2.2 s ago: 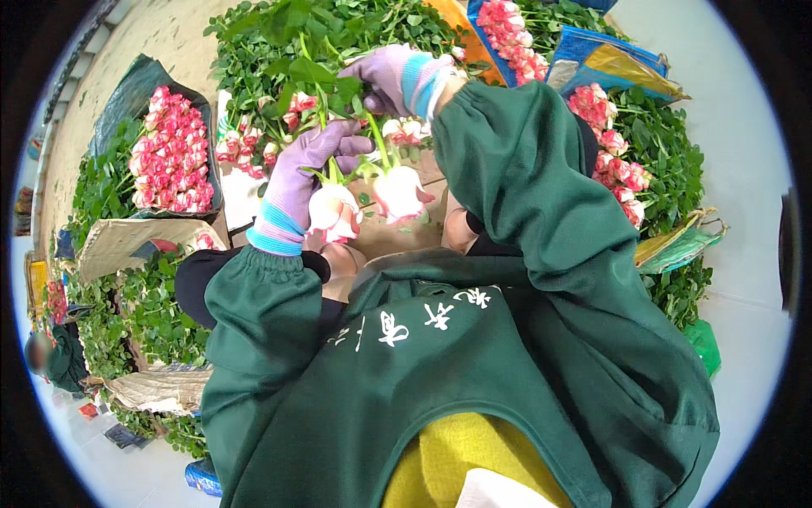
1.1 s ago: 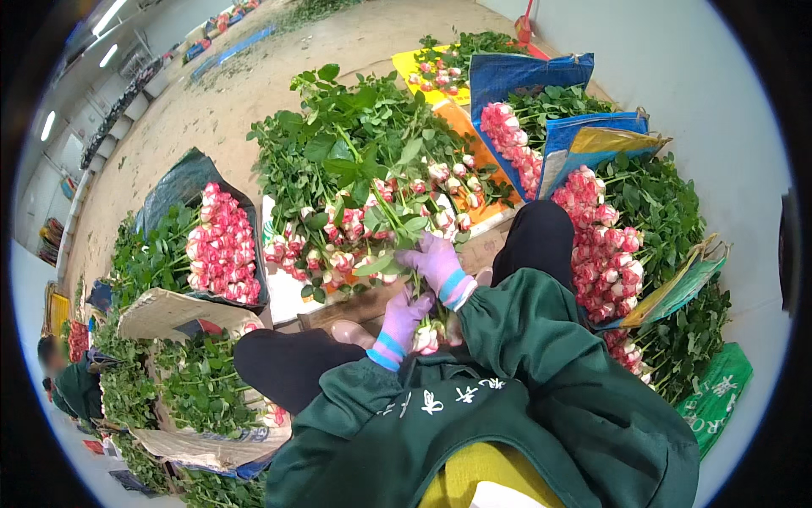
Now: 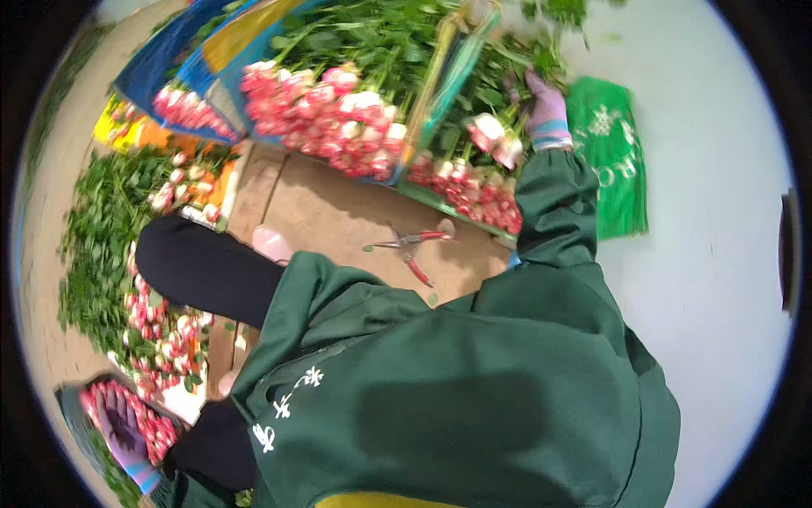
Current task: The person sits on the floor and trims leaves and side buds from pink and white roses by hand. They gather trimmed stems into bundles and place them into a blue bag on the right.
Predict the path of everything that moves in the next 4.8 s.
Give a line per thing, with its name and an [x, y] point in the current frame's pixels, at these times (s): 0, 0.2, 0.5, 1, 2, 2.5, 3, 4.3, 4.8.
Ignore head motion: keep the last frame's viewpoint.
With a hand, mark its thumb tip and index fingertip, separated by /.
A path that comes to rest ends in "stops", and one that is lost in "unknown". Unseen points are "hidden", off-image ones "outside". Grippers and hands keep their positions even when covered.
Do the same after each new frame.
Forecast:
bunch of two pink and white roses: [518, 104] [520, 149] hidden hidden hidden hidden hidden hidden hidden
long-stemmed pink and white rose: hidden hidden hidden hidden [93, 245] [98, 255] [139, 253] [219, 262] [250, 287]
left hand: [98, 407]/[96, 388] [106, 392]/[107, 375] [105, 355]/[109, 345] [175, 244]/[171, 245] [91, 252]/[101, 239] [104, 267]/[115, 247] [156, 268]/[163, 261] [262, 348]/[262, 338] [260, 348]/[258, 339]
right hand: [531, 71]/[524, 64] [557, 124]/[564, 136] outside [123, 211]/[118, 203] [115, 191]/[115, 181] [105, 209]/[111, 211] [144, 256]/[148, 243] [255, 212]/[255, 207] [263, 232]/[263, 229]

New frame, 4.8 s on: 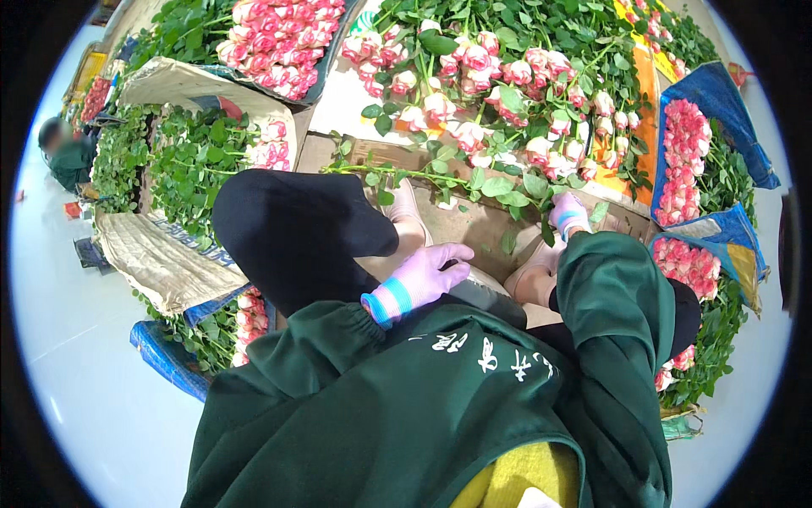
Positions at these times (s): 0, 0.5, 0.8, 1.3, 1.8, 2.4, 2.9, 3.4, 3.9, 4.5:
long-stemmed pink and white rose: [488, 188] [485, 186] [492, 194] [500, 174] [497, 121] [568, 154] [559, 136] [127, 82] [136, 57] outside
left hand: [467, 270]/[471, 257] [459, 273]/[463, 259] [445, 266]/[447, 256] [438, 259]/[437, 249] [442, 224]/[444, 214] [573, 250]/[586, 248] [558, 250]/[572, 234] [123, 90]/[152, 45] [130, 56]/[154, 28] unknown
right hand: [554, 210]/[554, 206] [544, 217]/[544, 215] [536, 204]/[535, 205] [533, 192]/[530, 191] [528, 165]/[530, 159] [552, 73]/[542, 76] [560, 65]/[547, 51] [657, 54]/[629, 34] [647, 108]/[628, 94] [640, 55]/[587, 16]

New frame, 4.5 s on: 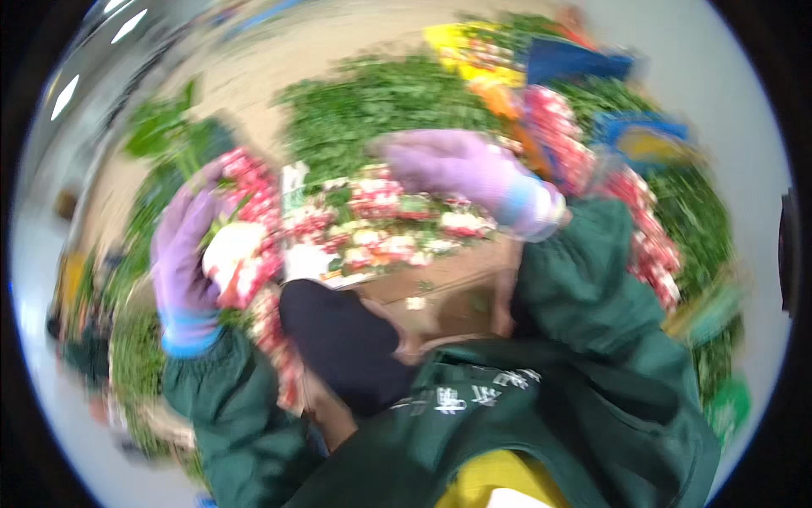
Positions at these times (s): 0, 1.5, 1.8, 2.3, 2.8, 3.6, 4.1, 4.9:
long-stemmed pink and white rose: [212, 203] [685, 335] hidden hidden hidden hidden hidden hidden
left hand: [204, 200]/[220, 172] [306, 183]/[319, 169] [283, 189]/[296, 175] [282, 189]/[295, 177] [276, 187]/[289, 178] [256, 194]/[270, 179] [289, 169]/[302, 162] [440, 243]/[429, 239]
right hand: [399, 155]/[382, 147] [672, 330]/[673, 328] [663, 324]/[664, 325] [674, 329]/[674, 324] [657, 344]/[662, 333] [688, 390]/[692, 382] [717, 365]/[723, 356] [495, 161]/[490, 145]

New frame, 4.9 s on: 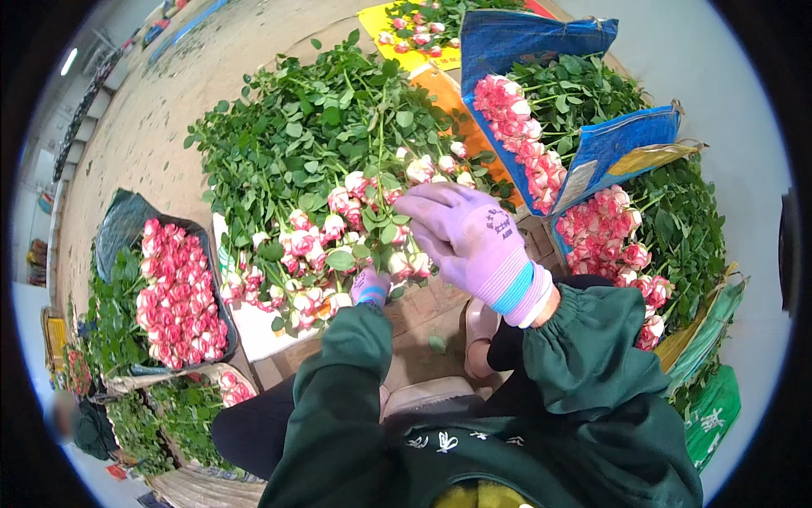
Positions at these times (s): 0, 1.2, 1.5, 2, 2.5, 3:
long-stemmed pink and white rose: [376, 239] [403, 259] [391, 190] [376, 256] [372, 327] [380, 324]
left hand: [385, 275]/[374, 269] [423, 322]/[438, 310] [443, 331]/[447, 323] [426, 406]/[428, 415] [420, 397]/[420, 397] [410, 392]/[415, 389]
right hand: [417, 230]/[408, 208] [403, 258]/[409, 264] [407, 249]/[407, 243] [450, 263]/[455, 253] [421, 300]/[426, 297] [419, 307]/[421, 307]

